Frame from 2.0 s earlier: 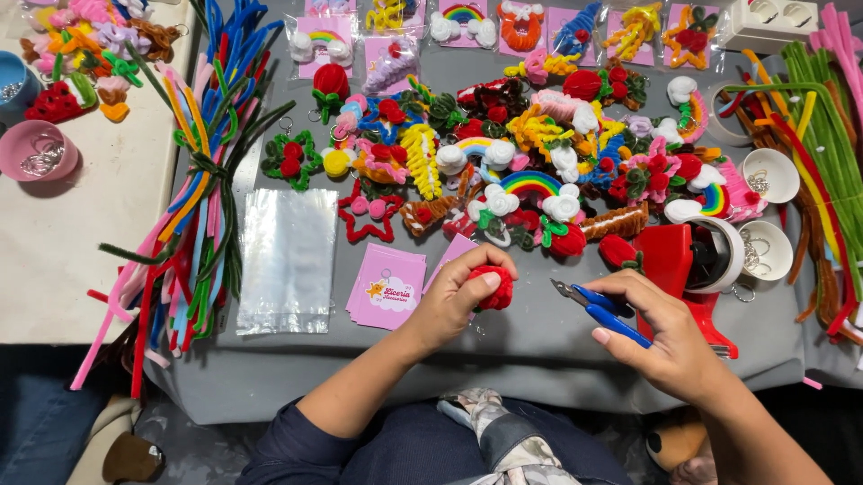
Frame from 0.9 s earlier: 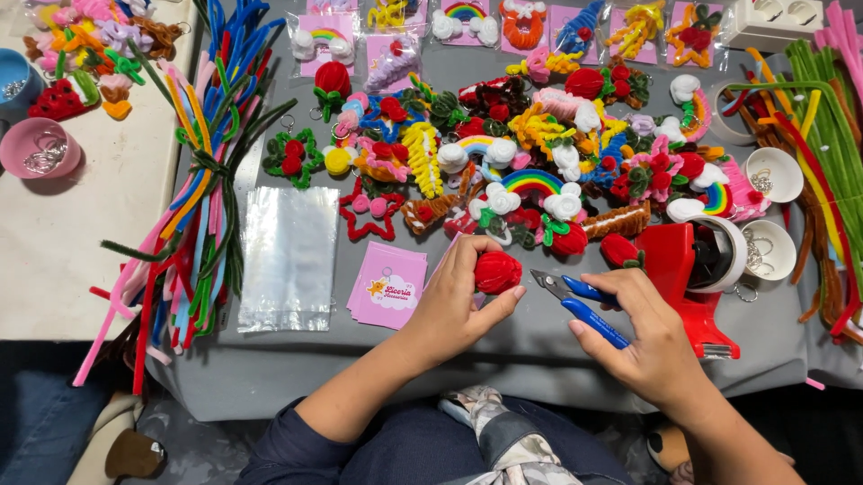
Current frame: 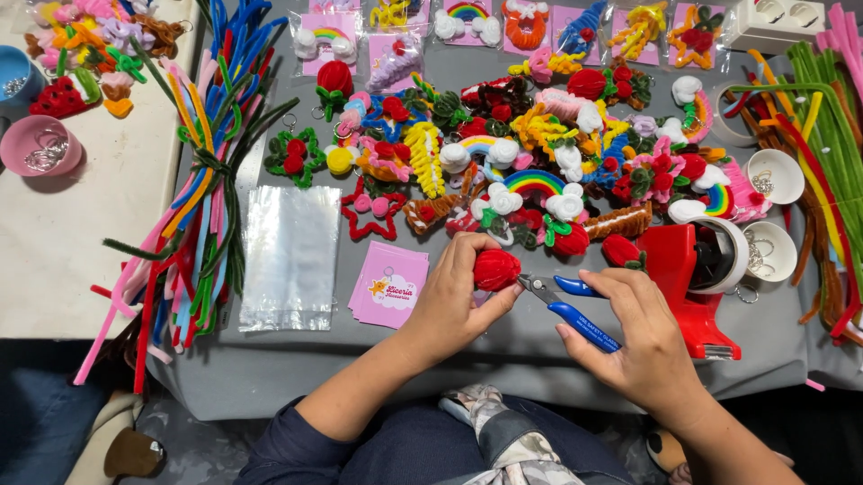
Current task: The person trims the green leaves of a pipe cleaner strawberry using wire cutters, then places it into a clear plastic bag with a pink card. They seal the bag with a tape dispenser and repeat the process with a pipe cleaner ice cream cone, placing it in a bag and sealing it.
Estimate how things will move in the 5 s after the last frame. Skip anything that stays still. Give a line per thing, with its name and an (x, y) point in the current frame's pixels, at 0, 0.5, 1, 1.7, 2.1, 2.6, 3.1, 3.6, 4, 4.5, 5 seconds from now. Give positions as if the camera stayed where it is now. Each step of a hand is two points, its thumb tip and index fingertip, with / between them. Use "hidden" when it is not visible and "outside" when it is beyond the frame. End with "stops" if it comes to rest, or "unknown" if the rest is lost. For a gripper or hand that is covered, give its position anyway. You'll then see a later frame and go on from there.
red pipe cleaner strawberry with green leaves: (495, 269) (495, 271) (494, 274) (468, 241) (493, 247) (492, 241) (494, 246) (495, 233) (508, 234) (523, 208) (532, 178)
blue-handled wire cutters: (566, 303) (563, 301) (564, 301) (559, 286) (561, 298) stops
clear plastic bag with pink card inside: (479, 301) (479, 301) (479, 301) (479, 301) (479, 301) (479, 301) (479, 301) (479, 301) (479, 301) (469, 280) (477, 277)
left hand: (517, 288)/(495, 250) (518, 292)/(499, 252) (515, 292)/(498, 256) (454, 225)/(476, 212) (475, 226)/(498, 220) (505, 251)/(499, 227) (509, 257)/(504, 234) (493, 233)/(503, 227) (485, 224)/(478, 206) (473, 218)/(482, 191) (476, 215)/(478, 216)
right hand: (563, 326)/(585, 274) (559, 327)/(585, 269) (564, 323)/(589, 277) (556, 303)/(583, 264) (535, 308)/(559, 269) (526, 247)/(523, 246) (530, 245)/(526, 247) (528, 235)/(519, 217) (539, 223)/(538, 221) (558, 192)/(557, 197) (573, 165)/(570, 167)

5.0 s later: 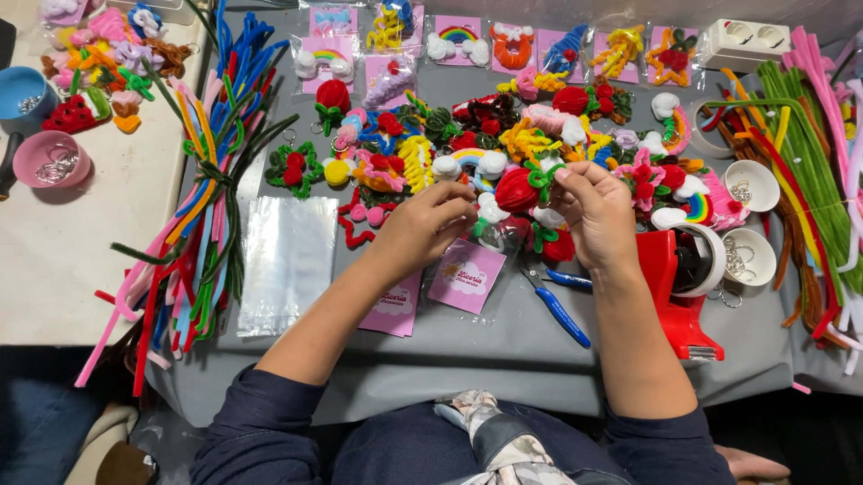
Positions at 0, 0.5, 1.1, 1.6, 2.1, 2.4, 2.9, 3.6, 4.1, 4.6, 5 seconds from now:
red pipe cleaner strawberry with green leaves: (523, 187) (495, 226) (471, 252) (464, 265) (494, 250) (472, 241) (468, 257) (460, 255) (463, 262) (453, 251) (469, 276)
clear plastic bag with pink card inside: (468, 273) (452, 278) (439, 284) (440, 292) (461, 256) (447, 245) (449, 256) (450, 263) (451, 264) (447, 248) (461, 274)
left hand: (469, 221)/(472, 223) (472, 223)/(478, 220) (474, 221)/(480, 220) (492, 225)/(497, 221) (417, 234)/(401, 204) (423, 237)/(438, 228) (427, 236)/(449, 238) (455, 260)/(459, 239) (461, 272)/(463, 242) (442, 264)/(444, 234) (444, 262)/(455, 225)
right hand: (561, 174)/(559, 176) (510, 205)/(505, 192) (496, 237)/(487, 228) (487, 251)/(483, 250) (537, 236)/(533, 224) (514, 237)/(511, 227) (506, 253)/(502, 244) (499, 250)/(498, 243) (506, 247)/(491, 228) (541, 246)/(507, 217) (525, 256)/(529, 247)

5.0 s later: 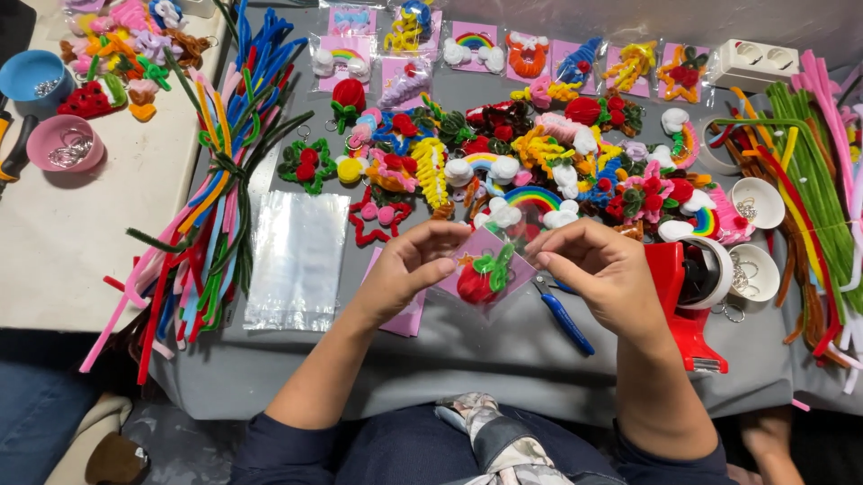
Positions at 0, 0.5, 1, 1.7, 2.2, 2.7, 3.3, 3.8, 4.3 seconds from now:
red pipe cleaner strawberry with green leaves: (481, 278) (492, 274) (487, 278) (484, 309) (485, 314) (490, 301) (495, 284) (498, 274) (473, 264)
clear plastic bag with pink card inside: (485, 271) (495, 267) (487, 271) (497, 297) (497, 295) (502, 286) (502, 282) (511, 273) (484, 269)
left hand: (458, 263)/(468, 226) (503, 254)/(492, 221) (469, 229)/(477, 225) (462, 297)/(464, 294) (455, 304)/(456, 294) (462, 305)/(476, 288) (472, 260)/(483, 250) (480, 218)/(493, 223) (459, 204)/(470, 212)
right hand: (539, 259)/(542, 251) (553, 247)/(566, 210) (543, 247)/(545, 229) (538, 318)/(544, 301) (543, 310)/(541, 304) (542, 308)/(534, 292) (551, 287)/(548, 283) (570, 271)/(563, 275) (727, 346)/(728, 338)

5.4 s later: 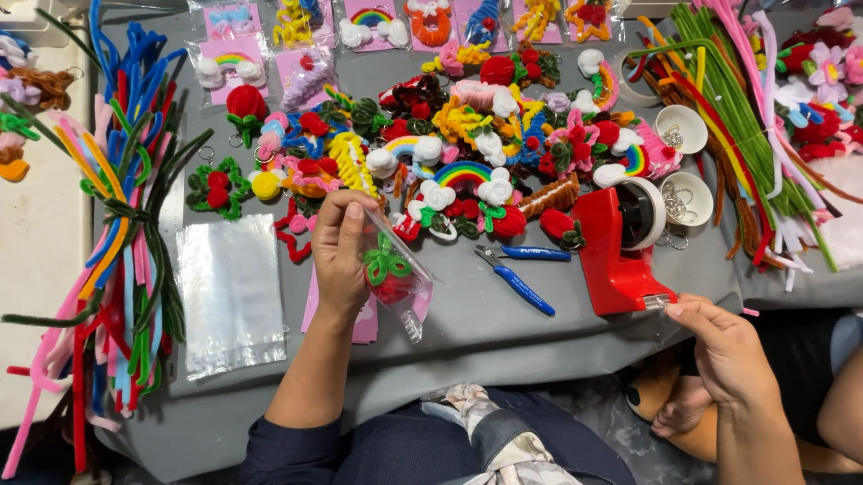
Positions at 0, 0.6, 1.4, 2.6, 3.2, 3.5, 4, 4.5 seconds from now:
red pipe cleaner strawberry with green leaves: (388, 273) (360, 275) (336, 278) (358, 279) (354, 280) (349, 281) (351, 276) (358, 276)
clear plastic bag with pink card inside: (399, 273) (369, 275) (353, 269) (365, 278) (361, 279) (359, 279) (360, 276) (365, 274)
piece of clear tape: (661, 311) (650, 314) (548, 258) (385, 257) hidden hidden hidden hidden
left hand: (355, 206)/(373, 210) (349, 199)/(364, 206) (365, 195)/(377, 200) (380, 202)/(395, 212) (373, 201)/(389, 213) (372, 202)/(388, 214) (370, 198)/(385, 207) (379, 199)/(395, 209)
right hand: (674, 310)/(668, 309) (659, 314)/(656, 313) (558, 257)/(547, 253) (419, 247)/(388, 255) (430, 292)/(385, 259) (426, 305)/(383, 250) (408, 292)/(376, 255) (415, 268)/(391, 225)

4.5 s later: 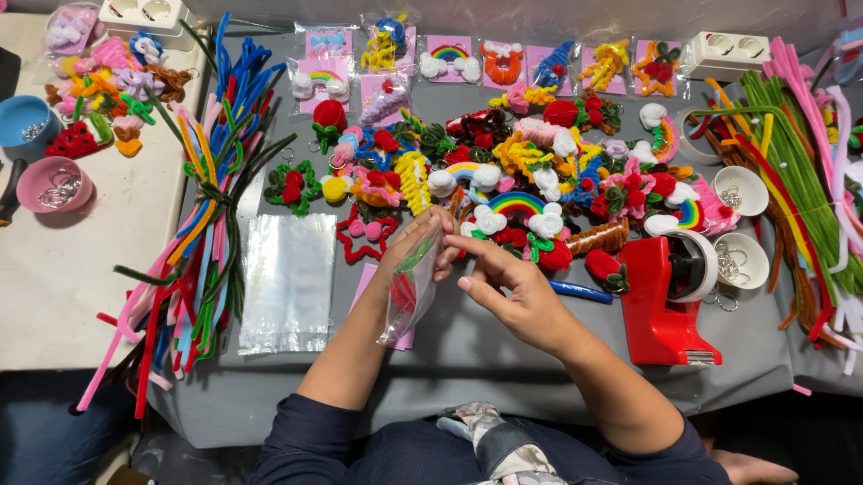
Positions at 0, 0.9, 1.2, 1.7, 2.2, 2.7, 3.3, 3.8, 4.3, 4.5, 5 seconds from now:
red pipe cleaner strawberry with green leaves: (405, 283) (478, 253) (449, 99) (455, 71) (449, 88) stops
clear plastic bag with pink card inside: (411, 283) (480, 250) (448, 94) (454, 67) (449, 88) stops
bagged lavender pipe cleaner ice cream cone: (384, 100) (384, 100) hidden hidden hidden (388, 97) (394, 84) (394, 87) (379, 94) stops
left hand: (437, 215)/(450, 226) (444, 211)/(449, 218) (411, 59)/(419, 76) (426, 27)/(431, 44) (416, 47)/(404, 29) (384, 104)/(356, 79) (370, 95)/(374, 76) (380, 94)/(375, 61) (367, 157)/(365, 128) (285, 207)/(277, 185) (264, 264)/(244, 249)
right hand: (465, 282)/(448, 239) (525, 220)/(517, 218) (561, 298)/(560, 283) (585, 335)/(595, 305) (579, 329)/(585, 304) (574, 328)/(581, 305) (573, 318)/(579, 300) (571, 315)/(579, 300) (570, 309)/(573, 299) (570, 306)/(574, 296) (466, 285)/(469, 284)

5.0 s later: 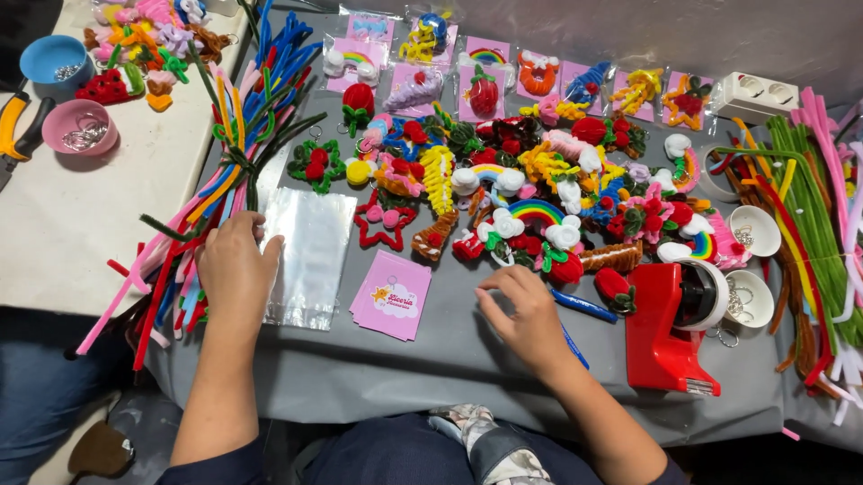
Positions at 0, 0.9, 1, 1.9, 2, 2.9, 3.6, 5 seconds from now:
empty clear plastic bag: (305, 259) (303, 257) (303, 257) (415, 237) (472, 236) (512, 226) (487, 258) (449, 212)
pink logo card: (392, 295) (402, 291) (403, 289) (528, 232) (562, 200) (602, 174) (520, 224) (450, 175)
left hand: (276, 242)/(258, 224) (266, 234)/(261, 235) (265, 234)/(261, 236) (395, 230)/(410, 233) (449, 226)/(457, 227) (491, 213)/(493, 211) (496, 227)/(502, 220) (442, 171)/(448, 157)
right hand: (476, 290)/(480, 290) (420, 284)/(436, 289) (424, 279)/(436, 289) (557, 233)/(570, 206) (604, 207)/(615, 192) (643, 198)/(662, 187) (559, 210)/(556, 196) (542, 115)/(539, 109)

